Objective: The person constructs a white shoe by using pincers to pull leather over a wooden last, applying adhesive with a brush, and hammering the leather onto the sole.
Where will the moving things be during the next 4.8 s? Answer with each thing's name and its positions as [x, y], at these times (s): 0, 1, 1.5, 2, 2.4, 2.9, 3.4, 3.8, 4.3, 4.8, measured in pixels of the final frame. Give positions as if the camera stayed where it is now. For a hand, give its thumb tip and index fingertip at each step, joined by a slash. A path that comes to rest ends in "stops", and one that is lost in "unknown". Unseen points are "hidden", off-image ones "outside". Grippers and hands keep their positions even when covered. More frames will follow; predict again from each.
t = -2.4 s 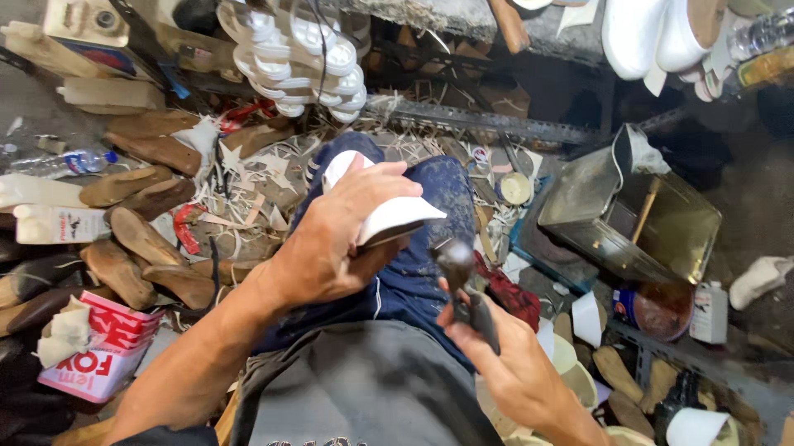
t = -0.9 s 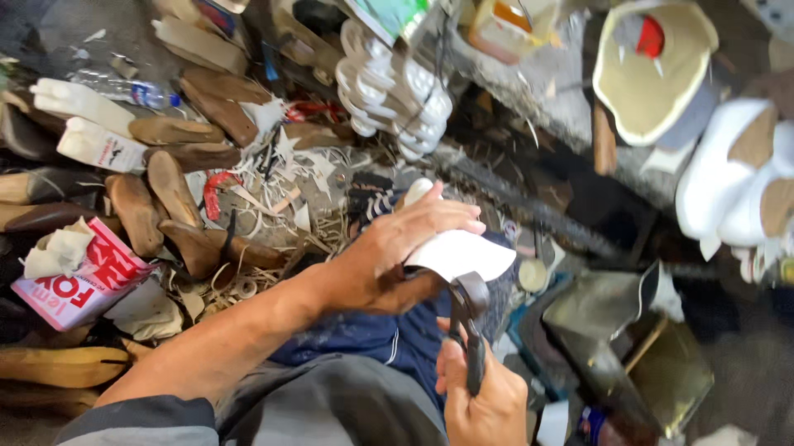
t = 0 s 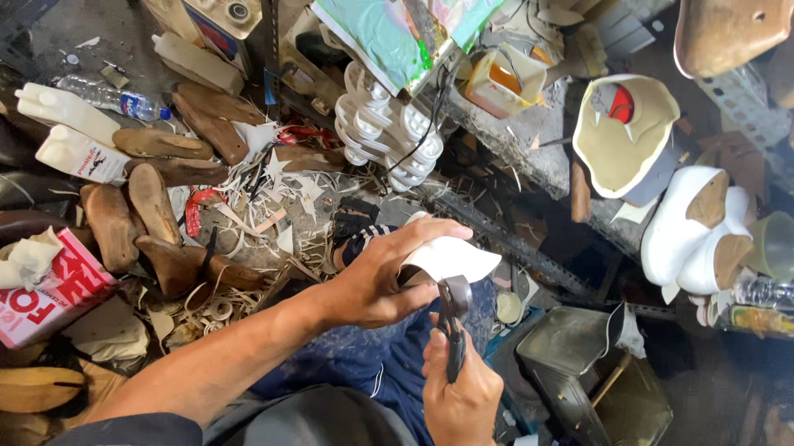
white shoe on wooden last: [444, 256] [424, 291] [430, 314] [405, 347] [400, 339] [448, 322] [425, 321] [429, 329] stops
metal lasting pincers: [453, 320] [429, 368] [451, 404] [443, 417] [437, 427] [431, 437] stops
wooden-handled hammer: [579, 180] [579, 180] [579, 180] [579, 180] [579, 180] [579, 180] [579, 180] [574, 165] [556, 265] [514, 271]
loose white shoe upper with cream lining: [624, 134] [624, 134] [624, 134] [624, 134] [624, 134] [624, 134] [639, 123] [636, 147] stops
left hand: [436, 293]/[464, 243] [429, 325]/[445, 268] [446, 359]/[467, 321] outside/[423, 405] outside/[409, 436] [465, 311]/[462, 248] [454, 282]/[453, 262] [457, 290]/[459, 266] [457, 301]/[459, 268] [456, 302]/[459, 262]
right hand: [442, 346]/[437, 325] [419, 386]/[403, 383] [439, 425]/[436, 387] [479, 400]/[492, 362] [466, 372]/[472, 339] [541, 264]/[546, 251] [629, 185]/[626, 171] [561, 187]/[581, 176] [540, 279]/[530, 271] [504, 283]/[493, 275]

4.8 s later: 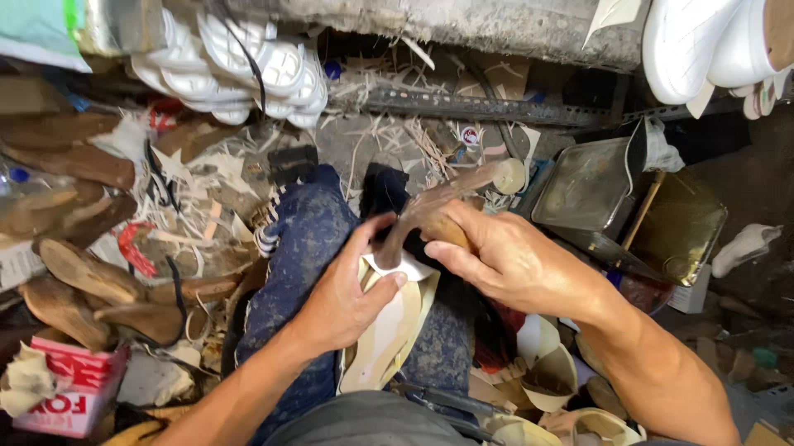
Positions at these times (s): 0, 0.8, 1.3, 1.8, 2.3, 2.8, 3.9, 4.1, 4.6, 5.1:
white shoe on wooden last: [387, 322] [379, 323] [375, 314] [377, 293] [379, 286] [374, 301] [372, 316] [374, 312] [379, 309] [377, 316]
wooden-handled hammer: [447, 223] [439, 284] [430, 345] [430, 345] [430, 345] [430, 345] [430, 345] [426, 350] [472, 344] [444, 286]
left hand: [399, 278]/[389, 216] [357, 222]/[409, 230] [386, 253]/[397, 231] [376, 259]/[391, 233] [379, 259]/[394, 233] [379, 262]/[393, 233] [395, 274]/[406, 228] [387, 272]/[398, 230] [398, 269]/[406, 226] [394, 274]/[405, 227]
right hand: [436, 249]/[426, 232] [426, 291]/[432, 298] [519, 207]/[494, 201] outside outside outside [410, 253]/[411, 260] [420, 357]/[447, 345] [446, 332]/[447, 335] [432, 285]/[435, 304]

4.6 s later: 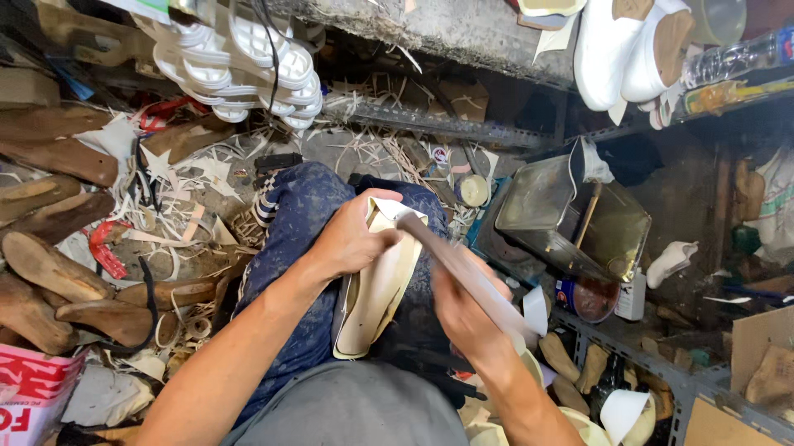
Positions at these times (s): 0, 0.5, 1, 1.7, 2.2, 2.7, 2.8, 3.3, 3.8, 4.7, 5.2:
white shoe on wooden last: [376, 279] [375, 282] [367, 247] [369, 241] [378, 260] [384, 277] [383, 277] [377, 241] [383, 223] [382, 219] [384, 236]
metal lasting pincers: [432, 365] [432, 365] [432, 365] [458, 377] [407, 354] [401, 365] [399, 365] [389, 308] [388, 263] [386, 258] [394, 307]
wooden-handled hammer: [465, 282] [438, 241] [433, 3] [455, 70] stops
left hand: [394, 240]/[400, 206] [392, 242]/[400, 204] [312, 305]/[296, 254] [322, 292]/[314, 247] [339, 314]/[335, 280] [329, 330]/[349, 304] [329, 331]/[348, 302] [347, 288]/[338, 248] [337, 262]/[341, 223] [345, 250]/[343, 216] [343, 276]/[347, 239]
right hand: [444, 271]/[444, 277] [428, 242]/[429, 262] [435, 41]/[443, 8] [450, 366]/[425, 359] [410, 375]/[397, 356] [414, 391]/[409, 390] [415, 391]/[414, 397] [408, 338]/[407, 330] [401, 291]/[401, 275] [396, 280]/[392, 271] [410, 340]/[400, 323]

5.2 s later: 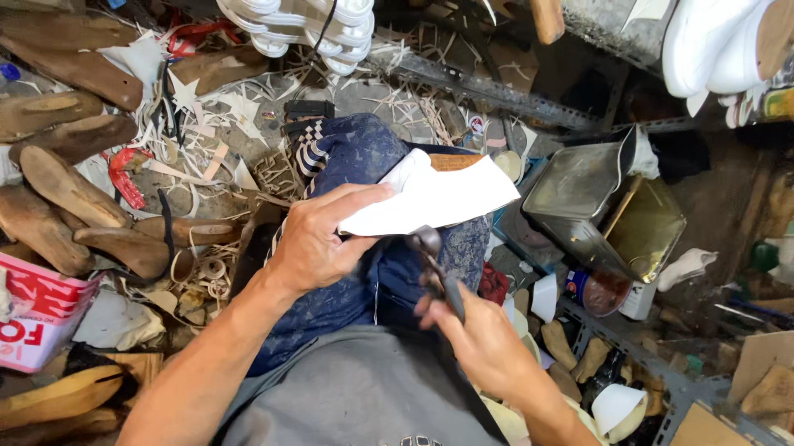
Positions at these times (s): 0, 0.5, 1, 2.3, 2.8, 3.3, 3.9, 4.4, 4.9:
white shoe on wooden last: [431, 196] [427, 203] [421, 197] [438, 192] [431, 186] [430, 187] [384, 201] [397, 220] [405, 222]
metal lasting pincers: [439, 273] [430, 279] [427, 264] [419, 257] [440, 227] [416, 220] [465, 281] [472, 273] [480, 279]
left hand: [379, 231]/[391, 193] [377, 243]/[390, 205] [376, 236]/[386, 198] [401, 228]/[392, 176] [392, 197]/[398, 168] [381, 214]/[392, 170] [441, 241]/[445, 187] [433, 246]/[453, 198] [429, 242]/[456, 206]
right hand: [437, 307]/[426, 287] [430, 314]/[431, 279] [427, 302]/[426, 285] [422, 275]/[416, 278] [446, 270]/[452, 231] [426, 261]/[429, 225] [458, 305]/[449, 299] [473, 302]/[473, 269] [479, 308]/[475, 290]

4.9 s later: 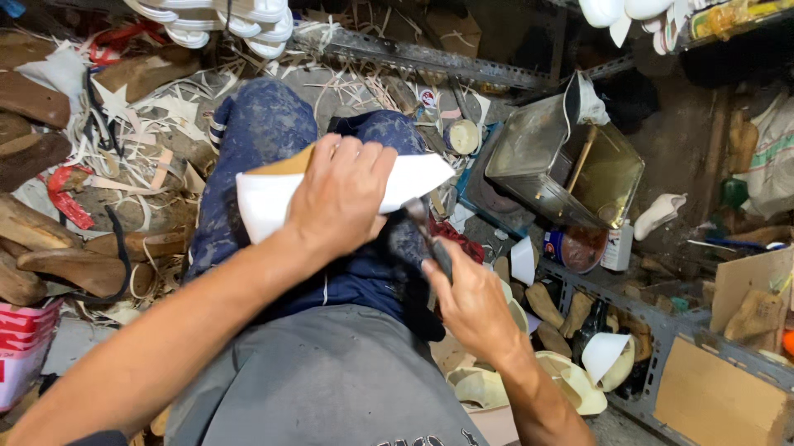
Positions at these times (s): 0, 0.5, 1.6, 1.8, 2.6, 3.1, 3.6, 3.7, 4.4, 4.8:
white shoe on wooden last: [341, 192] [341, 171] [337, 211] [339, 200] [338, 171] [338, 183] [336, 175] [337, 179] [339, 192] [345, 200]
metal lasting pincers: [431, 239] [427, 232] [457, 249] [461, 241] [442, 262] [433, 228] [492, 256] [451, 300] [434, 238] [437, 253]
left hand: [373, 210]/[388, 167] [382, 205]/[405, 158] [388, 210]/[405, 191] [382, 209]/[402, 179] [388, 198]/[391, 151] [392, 200]/[394, 164] [389, 200]/[389, 159] [390, 200]/[390, 160] [385, 217]/[399, 172] [388, 210]/[403, 177]
right hand: [432, 268]/[428, 252] [424, 253]/[421, 249] [464, 274]/[455, 275] [460, 265]/[454, 269] [443, 280]/[431, 284] [437, 265]/[428, 246] [500, 256]/[448, 252] [453, 281]/[413, 286] [435, 267]/[435, 235] [438, 284]/[434, 265]

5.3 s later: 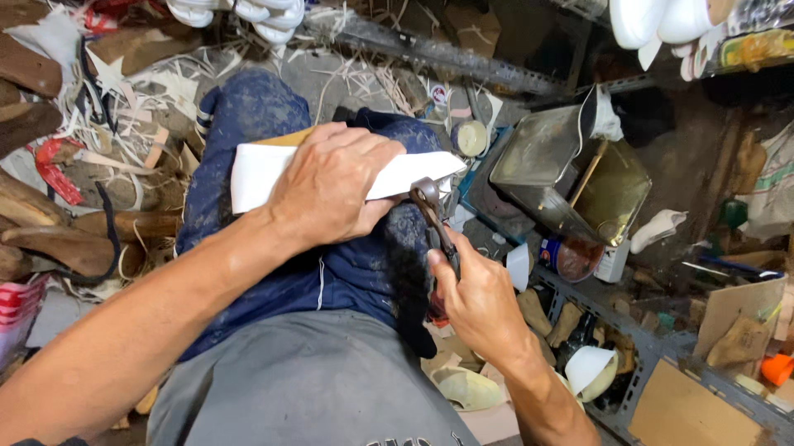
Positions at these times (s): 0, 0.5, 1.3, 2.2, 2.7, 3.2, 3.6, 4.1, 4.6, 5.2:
white shoe on wooden last: [345, 173] [344, 171] [349, 171] [358, 181] [357, 185] [340, 188] [337, 183] [344, 186] [340, 187] [346, 248]
metal lasting pincers: [437, 227] [431, 222] [430, 222] [424, 218] [414, 237] [407, 244] [415, 269] [418, 210] [442, 225] [453, 238]
left hand: [392, 208]/[401, 164] [393, 203]/[411, 157] [389, 211]/[403, 162] [392, 202]/[417, 158] [385, 210]/[430, 159] [410, 225]/[405, 181] [402, 188]/[393, 172] [390, 203]/[393, 170] [385, 232]/[398, 179] [285, 296]/[263, 234]
right hand: [437, 263]/[436, 244] [435, 252]/[429, 256] [429, 252]/[423, 271] [420, 242]/[414, 252] [410, 251]/[407, 247] [405, 261]/[406, 266] [415, 292]/[425, 246] [421, 245]/[435, 208] [424, 253]/[451, 219] [438, 246]/[433, 234]

